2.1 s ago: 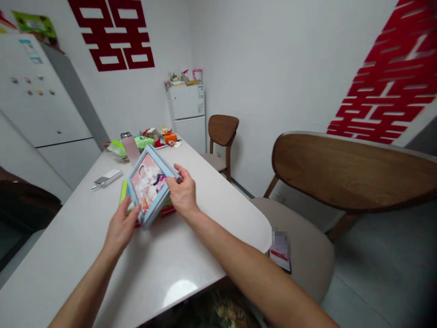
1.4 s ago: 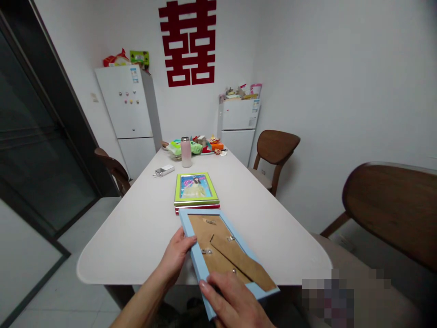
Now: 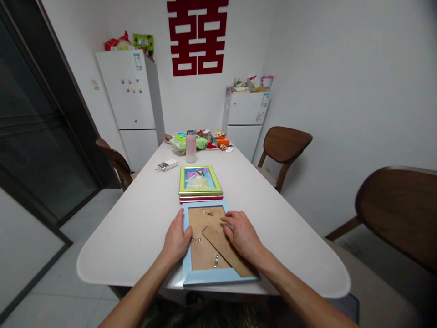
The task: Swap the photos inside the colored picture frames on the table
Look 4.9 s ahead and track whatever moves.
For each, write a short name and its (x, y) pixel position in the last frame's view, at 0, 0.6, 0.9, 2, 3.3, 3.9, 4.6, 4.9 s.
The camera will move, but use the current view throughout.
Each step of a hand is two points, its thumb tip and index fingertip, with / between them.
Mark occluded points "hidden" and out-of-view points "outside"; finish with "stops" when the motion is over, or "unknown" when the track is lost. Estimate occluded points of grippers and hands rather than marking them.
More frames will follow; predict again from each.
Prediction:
brown backing board of the blue frame: (214, 240) (207, 235) (207, 237) (194, 233) (145, 238) stops
pink photo with cream backing card: hidden hidden hidden (219, 215) (210, 226) (183, 239) (185, 224) (201, 232)
left hand: (188, 227)/(184, 208) (189, 241)/(185, 218) (188, 242)/(184, 218) (182, 228)/(177, 216) (219, 255)/(223, 228) (165, 262)/(163, 244) (187, 250)/(192, 224) (189, 234)/(182, 217)
right hand: (224, 225)/(218, 222) (198, 231)/(196, 231) (219, 254)/(211, 251) (208, 241)/(203, 229) (235, 225)/(236, 208) (236, 226)/(236, 217) (195, 219)/(193, 208) (217, 221)/(219, 207)

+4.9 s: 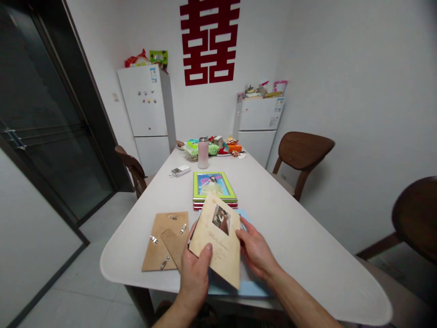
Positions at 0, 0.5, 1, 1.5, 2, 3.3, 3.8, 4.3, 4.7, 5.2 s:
brown backing board of the blue frame: (167, 241) (167, 241) (167, 241) (166, 241) (206, 241) (228, 244) stops
pink photo with cream backing card: (218, 239) (233, 247) (229, 247) (229, 247) (229, 247) hidden hidden hidden hidden hidden
left hand: (207, 240)/(199, 223) (226, 280)/(223, 251) (219, 280)/(221, 251) (159, 278)/(159, 254) (197, 270)/(198, 243) (234, 292)/(224, 259) stops
right hand: (234, 229)/(235, 215) (245, 227)/(239, 216) (235, 232)/(231, 224) (177, 266)/(175, 243) (232, 261)/(222, 244) (245, 238)/(239, 235) (244, 233)/(241, 235) (243, 246)/(236, 240) (238, 278)/(228, 274) (232, 271)/(229, 275)

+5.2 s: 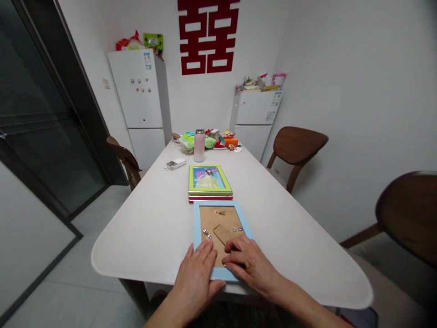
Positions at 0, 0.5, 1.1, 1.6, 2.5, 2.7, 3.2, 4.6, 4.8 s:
light blue picture frame: (224, 238) (224, 238) (224, 238) (224, 238) (224, 238) (224, 238) (224, 236) (276, 207) (275, 208)
left hand: (224, 284)/(219, 252) (224, 285)/(219, 253) (220, 286)/(217, 253) (220, 283)/(221, 250) (220, 285)/(218, 256) (218, 282)/(218, 256) (218, 272)/(219, 267) (265, 225)/(257, 213) (254, 221)/(246, 210)
right hand: (226, 261)/(223, 265) (225, 260)/(223, 265) (219, 240)/(213, 240) (206, 234)/(204, 239) (213, 208)/(211, 211) (214, 206)/(213, 208) (234, 204)/(233, 200) (289, 201)/(289, 197) (278, 198)/(280, 194)

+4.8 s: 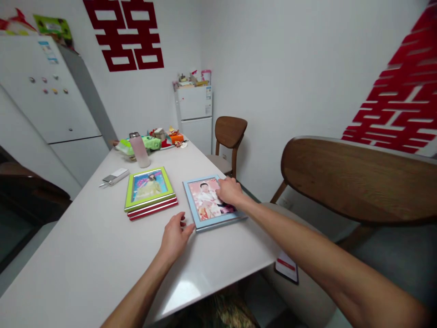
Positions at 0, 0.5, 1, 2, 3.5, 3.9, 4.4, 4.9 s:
lime green picture frame: (148, 189) (146, 192) (148, 238) (155, 269) (141, 272) stops
blue photo of a woman in a gown with cream backing card: (148, 188) (147, 190) (157, 234) hidden hidden hidden hidden hidden
left hand: (192, 223)/(186, 212) (147, 220)/(147, 220) (137, 264)/(135, 246) (183, 311)/(183, 284) outside/(142, 310) outside/(143, 306) (150, 323)/(147, 297) (148, 327)/(146, 306)
right hand: (213, 189)/(215, 184) (150, 210)/(148, 207) (147, 222)/(153, 201) (181, 248)/(175, 237) (129, 269)/(131, 274) (144, 234)/(148, 235) (145, 229)/(144, 230) (158, 270)/(156, 251)

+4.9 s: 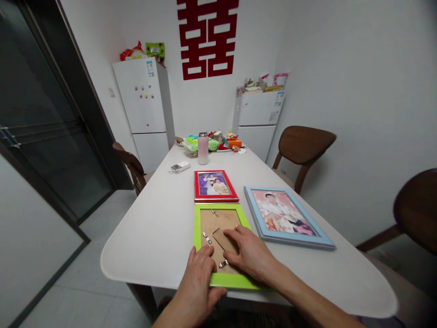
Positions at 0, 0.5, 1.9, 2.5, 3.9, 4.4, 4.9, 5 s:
lime green picture frame: (226, 243) (226, 243) (235, 240) (231, 245) (227, 243) stops
brown backing board of the green frame: (225, 241) (212, 236) (165, 238) stops
blue photo of a woman in a gown with cream backing card: hidden (234, 215) (217, 221) (187, 239) (226, 235) (225, 240) stops
left hand: (220, 291)/(220, 274) (202, 237)/(195, 222) (221, 253)/(221, 225) (166, 258)/(167, 238) (201, 244)/(195, 226) (214, 273)/(213, 247) (191, 277)/(192, 244) (173, 281)/(172, 247)
right hand: (229, 251)/(225, 235) (222, 242)/(217, 231) (248, 225)/(252, 207) (249, 234)/(248, 230) (236, 220)/(232, 210) (235, 221)/(228, 216) (218, 229)/(219, 221) (197, 246)/(197, 228)

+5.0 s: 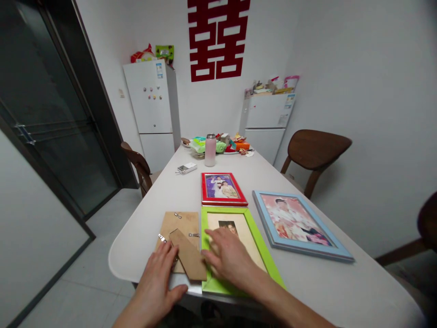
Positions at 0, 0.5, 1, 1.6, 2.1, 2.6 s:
brown backing board of the green frame: (177, 241) (185, 232) (241, 235) (236, 245) stops
left hand: (181, 285)/(179, 249) (173, 260)/(174, 236) (231, 269)/(224, 233) (231, 280)/(226, 252) (234, 301)/(228, 276) (232, 300)/(227, 273)
right hand: (206, 250)/(206, 232) (208, 259)/(197, 236) (268, 259)/(253, 237) (255, 269)/(246, 250) (253, 235)/(247, 232) (255, 245)/(247, 243)

